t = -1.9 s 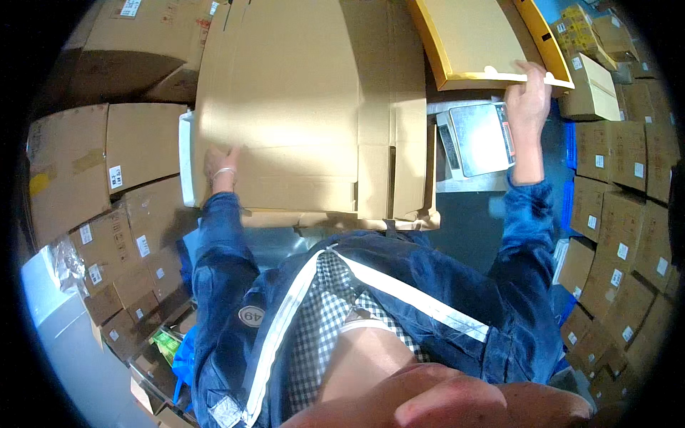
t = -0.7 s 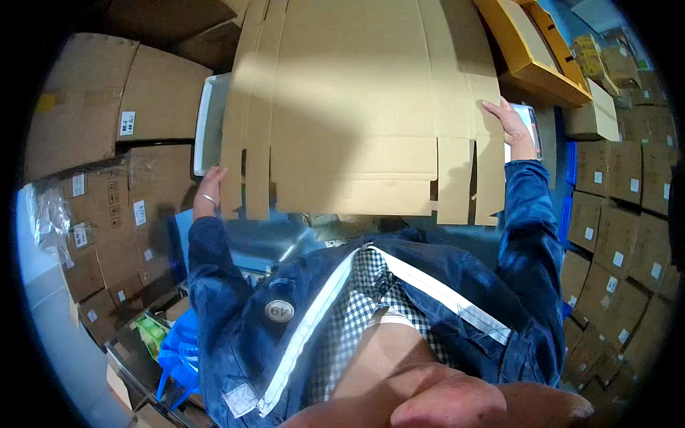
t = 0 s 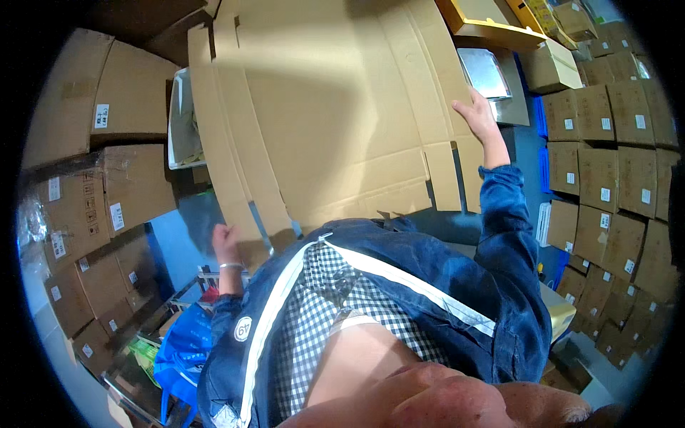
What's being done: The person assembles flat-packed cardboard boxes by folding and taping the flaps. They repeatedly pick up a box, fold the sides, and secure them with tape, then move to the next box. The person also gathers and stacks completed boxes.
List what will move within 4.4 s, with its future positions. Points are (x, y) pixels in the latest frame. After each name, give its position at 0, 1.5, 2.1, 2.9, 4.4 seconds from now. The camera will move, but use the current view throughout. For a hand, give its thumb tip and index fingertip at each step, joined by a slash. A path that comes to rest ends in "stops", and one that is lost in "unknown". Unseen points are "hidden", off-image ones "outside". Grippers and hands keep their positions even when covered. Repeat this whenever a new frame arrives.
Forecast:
left hand: (237, 225)/(230, 230) (225, 157)/(228, 158) (227, 158)/(228, 155) (222, 144)/(216, 145) (210, 109)/(212, 109)
right hand: (455, 103)/(458, 86) (436, 81)/(433, 90) (436, 49)/(433, 48) (418, 53)/(418, 50) (413, 30)/(411, 36)

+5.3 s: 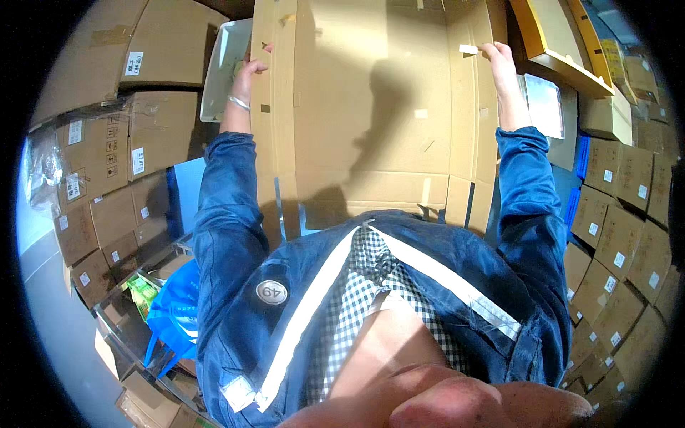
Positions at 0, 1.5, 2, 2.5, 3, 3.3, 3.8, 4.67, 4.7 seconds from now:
yellow and brown foldable cardboard tray box: (372, 96) (372, 99) (373, 98) (373, 97) (374, 94) (379, 89) (462, 66) (392, 88) (388, 88)
left hand: (263, 62)/(271, 47) (254, 71)/(271, 67) (276, 69)/(284, 73) (295, 83)/(270, 67) (270, 73)/(252, 72) (285, 73)/(260, 66) (191, 75)/(192, 39) (295, 77)/(288, 59) (292, 87)/(289, 68)
right hand: (481, 43)/(480, 45) (477, 60)/(469, 62) (466, 63)/(468, 65) (447, 71)/(477, 59) (476, 75)/(491, 77) (480, 75)/(477, 76) (620, 151)/(622, 126) (487, 84)/(487, 71) (487, 93)/(484, 80)

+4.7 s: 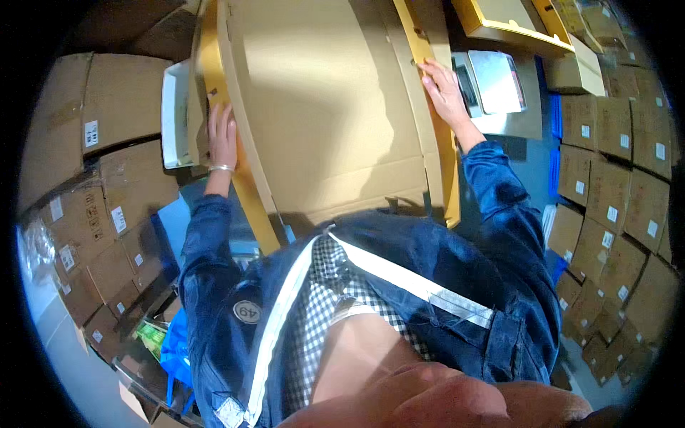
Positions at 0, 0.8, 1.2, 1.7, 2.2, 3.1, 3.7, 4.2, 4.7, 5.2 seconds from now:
yellow and brown foldable cardboard tray box: (321, 102) (335, 119) (317, 75) (303, 68) (298, 67) (308, 78) (313, 80) (313, 76) (314, 68) (312, 66)
left hand: (233, 124)/(225, 106) (252, 195)/(274, 182) (281, 124)/(270, 109) (285, 121)/(280, 105) (292, 126)/(287, 116) (340, 116)/(329, 112) (343, 110)/(333, 106) (344, 112)/(343, 100) (346, 112)/(344, 107) (341, 96)/(342, 105)
right hand: (428, 80)/(423, 66) (441, 159)/(429, 150) (385, 93)/(392, 73) (355, 99)/(372, 86) (353, 113)/(357, 95) (348, 189)/(333, 177) (348, 209)/(348, 195) (312, 189)/(311, 181) (396, 163)/(395, 156) (388, 112)/(384, 99)

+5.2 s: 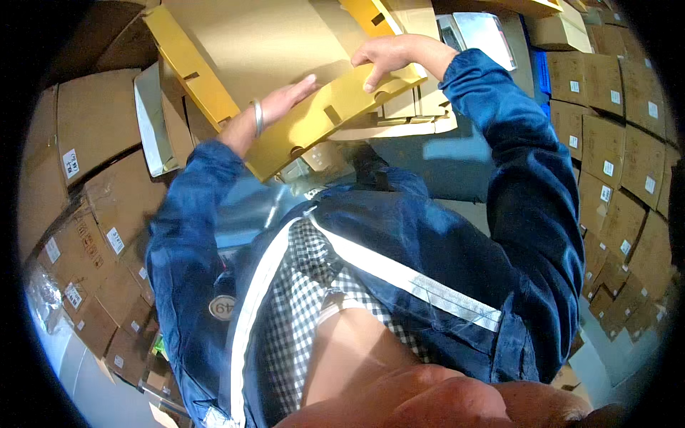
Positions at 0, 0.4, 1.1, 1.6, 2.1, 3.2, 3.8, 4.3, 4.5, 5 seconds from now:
yellow and brown foldable cardboard tray box: (284, 53) (276, 69) (280, 62) (225, 116) (229, 93) (259, 53) (265, 53) (273, 65) (276, 71) (279, 65)
left hand: (319, 81)/(321, 89) (304, 152)/(310, 132) (279, 174)/(271, 171) (282, 198)/(279, 157) (235, 100)/(214, 83) (264, 109)/(255, 99) (279, 106)/(268, 100) (317, 112)/(316, 97) (329, 108)/(324, 104) (340, 99)/(328, 95)
right hand: (371, 92)/(364, 78) (378, 109)/(360, 79) (392, 94)/(395, 94) (335, 147)/(312, 112) (311, 112)/(286, 100) (307, 64)/(323, 47) (334, 78)/(335, 69) (331, 102)/(319, 90) (363, 136)/(350, 123) (364, 143)/(351, 134)

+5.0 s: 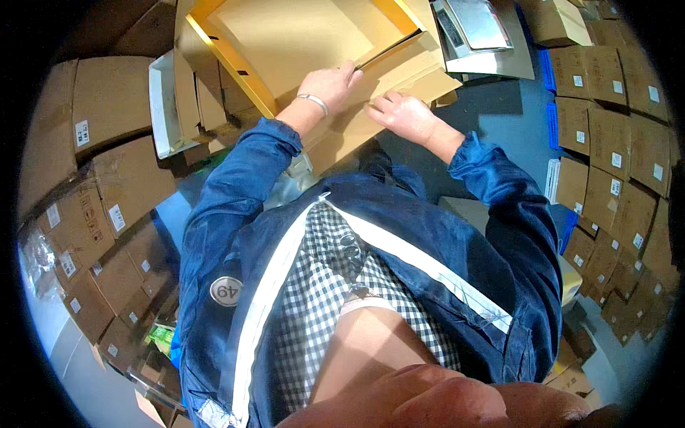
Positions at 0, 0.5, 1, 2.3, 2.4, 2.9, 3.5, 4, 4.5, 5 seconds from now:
yellow and brown foldable cardboard tray box: (303, 41) (304, 43) (305, 42) (310, 52) (315, 52) (317, 54) (307, 43) (309, 27) (305, 37) (298, 24)
left hand: (361, 75)/(348, 73) (361, 76)/(350, 76) (358, 75)/(348, 76) (341, 142)/(347, 103) (340, 140)/(346, 107) (311, 147)/(302, 130) (293, 141)/(291, 137) (298, 136)/(281, 134) (233, 132)/(231, 132) (237, 139)/(232, 131)
right hand: (384, 117)/(371, 108) (392, 163)/(386, 149) (351, 147)/(352, 140) (398, 70)/(380, 57) (413, 88)/(391, 58) (407, 80)/(403, 76) (399, 95)/(396, 86) (380, 83)/(375, 43) (388, 54)/(389, 45) (413, 60)/(410, 34)

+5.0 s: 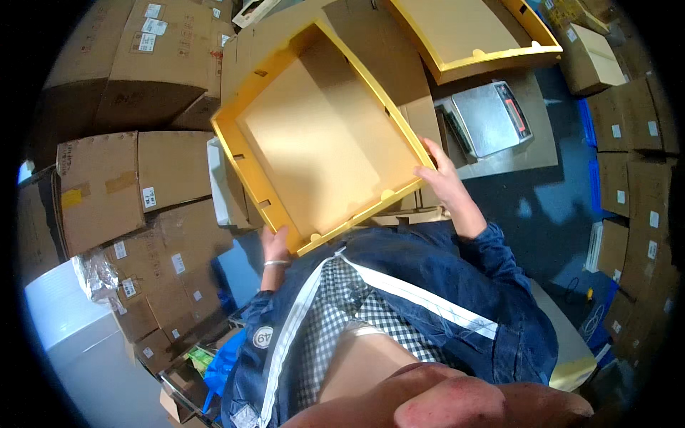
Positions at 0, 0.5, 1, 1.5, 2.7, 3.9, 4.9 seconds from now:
yellow and brown foldable cardboard tray box: (321, 139) (402, 21) (258, 421) hidden hidden hidden hidden
left hand: (284, 224)/(281, 216) (322, 224)/(325, 211) (265, 398)/(255, 375) outside (370, 426)/(369, 423) (361, 375)/(360, 374) (360, 376)/(360, 375)
right hand: (415, 169)/(417, 139) (549, 40)/(544, 32) (318, 119)/(319, 101) (342, 288)/(339, 286) (320, 369)/(318, 364) (332, 364)/(325, 369) (337, 367)/(326, 372)

